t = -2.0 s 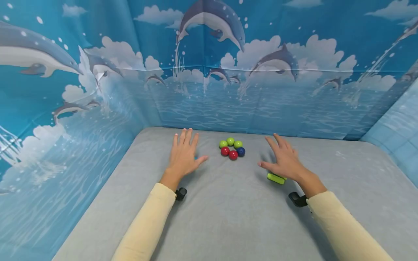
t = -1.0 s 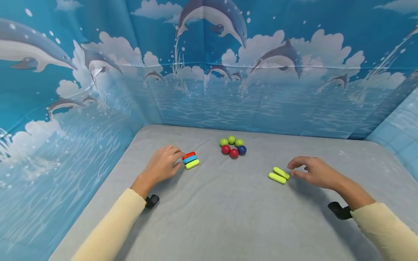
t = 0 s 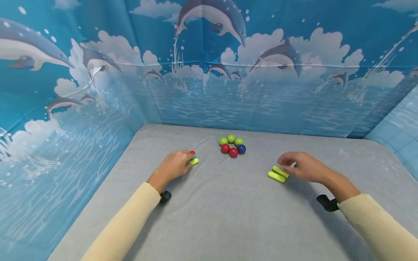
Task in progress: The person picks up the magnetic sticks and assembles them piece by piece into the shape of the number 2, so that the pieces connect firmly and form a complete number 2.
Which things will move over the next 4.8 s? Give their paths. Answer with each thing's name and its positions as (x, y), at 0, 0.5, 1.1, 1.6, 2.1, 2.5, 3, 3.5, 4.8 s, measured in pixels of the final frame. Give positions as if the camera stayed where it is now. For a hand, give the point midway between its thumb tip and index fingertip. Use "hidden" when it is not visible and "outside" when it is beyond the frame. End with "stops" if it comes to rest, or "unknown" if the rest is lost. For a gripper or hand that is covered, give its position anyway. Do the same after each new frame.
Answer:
yellow-green magnetic stick: (193, 162) (193, 165) (204, 166) (229, 166) (231, 170) (231, 169) (231, 169) (230, 169) (231, 160)
dark blue magnetic ball: (242, 149) (242, 149) (242, 149) (242, 149) (242, 149) (244, 152) (247, 153) (250, 154) (245, 160)
left hand: (200, 164) (198, 166) (211, 167) (235, 167) (237, 171) (236, 170) (237, 171) (236, 170) (236, 160)
right hand: (286, 168) (283, 169) (279, 167) (269, 161) (255, 150) (251, 150) (251, 154) (254, 155) (250, 161)

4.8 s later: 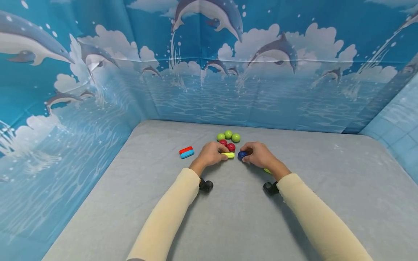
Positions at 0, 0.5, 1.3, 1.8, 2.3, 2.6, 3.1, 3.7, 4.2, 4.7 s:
red magnetic ball: (223, 144) (223, 144) (223, 144) (223, 144) (225, 144) (225, 144) (226, 144) (219, 141) (208, 144) (202, 149)
red magnetic ball: (231, 147) (231, 147) (231, 147) (231, 147) (231, 147) (231, 147) (231, 147) (226, 143) (216, 145) (215, 144)
left hand: (234, 156) (238, 154) (237, 154) (233, 142) (237, 145) (238, 146) (239, 146) (233, 142) (217, 144) (209, 149)

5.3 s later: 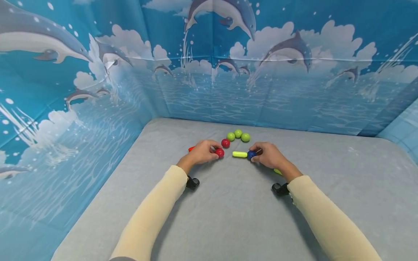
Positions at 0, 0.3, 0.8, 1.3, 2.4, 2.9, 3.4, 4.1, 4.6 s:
yellow-green magnetic stick: (240, 154) (240, 155) (240, 156) (241, 156) (243, 157) (246, 157) stops
red magnetic ball: (219, 153) (224, 154) (228, 155) (228, 155) (232, 155) hidden hidden hidden hidden
yellow-green magnetic stick: (278, 172) (278, 172) (278, 172) (278, 172) (278, 172) (278, 172) (282, 172) (279, 178) (276, 181)
left hand: (226, 153) (231, 154) (236, 154) (236, 154) (240, 154) (255, 154) (260, 157) stops
right hand: (257, 156) (257, 156) (257, 157) (257, 158) (263, 157) (290, 166) (287, 172) (282, 178) (280, 179)

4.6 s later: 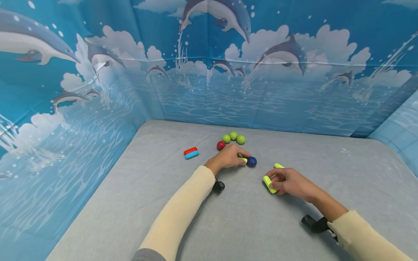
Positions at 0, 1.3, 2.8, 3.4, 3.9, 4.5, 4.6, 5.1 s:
yellow-green magnetic stick: (270, 184) (253, 173) stops
green magnetic ball: (241, 139) (241, 139) (241, 139) (241, 139) (247, 141) (250, 142) (250, 142) (257, 139)
right hand: (274, 181) (259, 170) (269, 141) (251, 139) (255, 141) (256, 142) (256, 142) (262, 137)

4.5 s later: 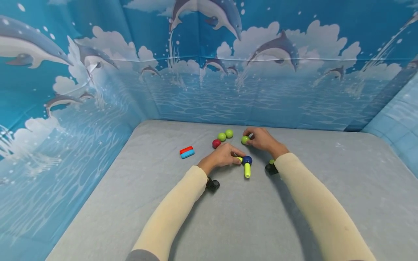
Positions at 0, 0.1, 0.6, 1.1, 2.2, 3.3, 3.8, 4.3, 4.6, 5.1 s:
green magnetic ball: (246, 140) (245, 140) (252, 137) (262, 147) (263, 179) (253, 186) (249, 183) (249, 180) stops
right hand: (251, 139) (251, 139) (257, 135) (265, 148) (269, 179) (260, 187) (257, 184) (257, 182) (256, 181) (254, 180)

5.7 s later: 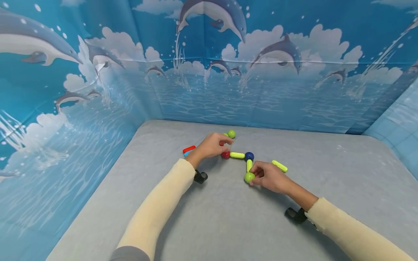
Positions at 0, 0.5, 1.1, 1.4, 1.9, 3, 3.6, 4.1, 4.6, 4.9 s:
light blue magnetic stick: (187, 154) (187, 154) (187, 154) (191, 153) (193, 155) (206, 165) (216, 172) (222, 172) (229, 173) (231, 173)
left hand: (237, 146) (196, 145) (192, 151) (194, 152) (198, 155) (210, 166) (221, 172) (228, 172) (235, 173) (236, 173)

